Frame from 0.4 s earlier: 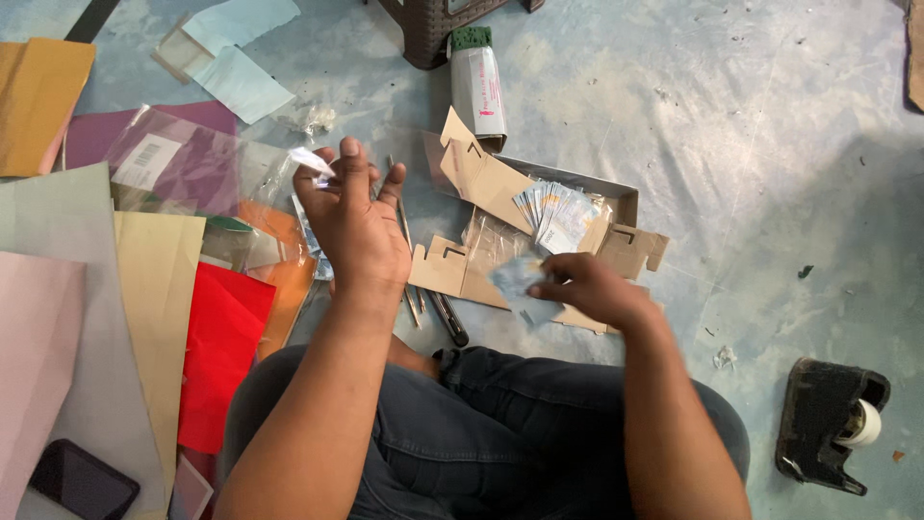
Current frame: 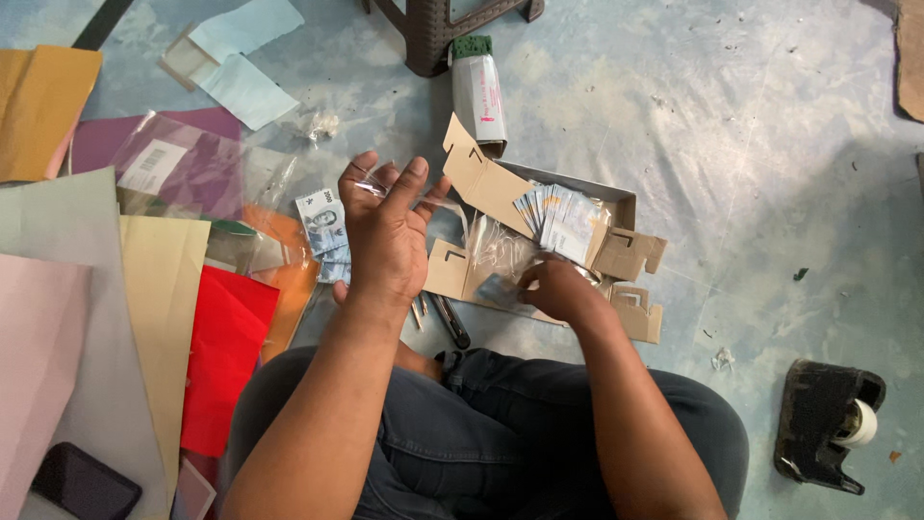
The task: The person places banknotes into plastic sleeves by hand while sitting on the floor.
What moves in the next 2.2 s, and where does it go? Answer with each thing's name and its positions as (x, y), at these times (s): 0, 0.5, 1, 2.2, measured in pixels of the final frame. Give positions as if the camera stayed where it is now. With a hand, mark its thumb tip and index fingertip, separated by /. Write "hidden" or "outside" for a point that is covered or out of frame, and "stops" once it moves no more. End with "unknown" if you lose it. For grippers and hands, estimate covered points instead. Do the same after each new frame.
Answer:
blue banknote: (504, 292) (495, 300) (557, 312) (554, 317)
clear plastic sleeve: (375, 188) (396, 189) (503, 244) (545, 255)
left hand: (419, 160)/(371, 157) (448, 176)/(389, 184) (528, 237)/(488, 158) (539, 256)/(539, 246)
right hand: (519, 297)/(520, 288) (498, 303)/(493, 282) (566, 304)/(563, 295) (592, 310)/(570, 305)

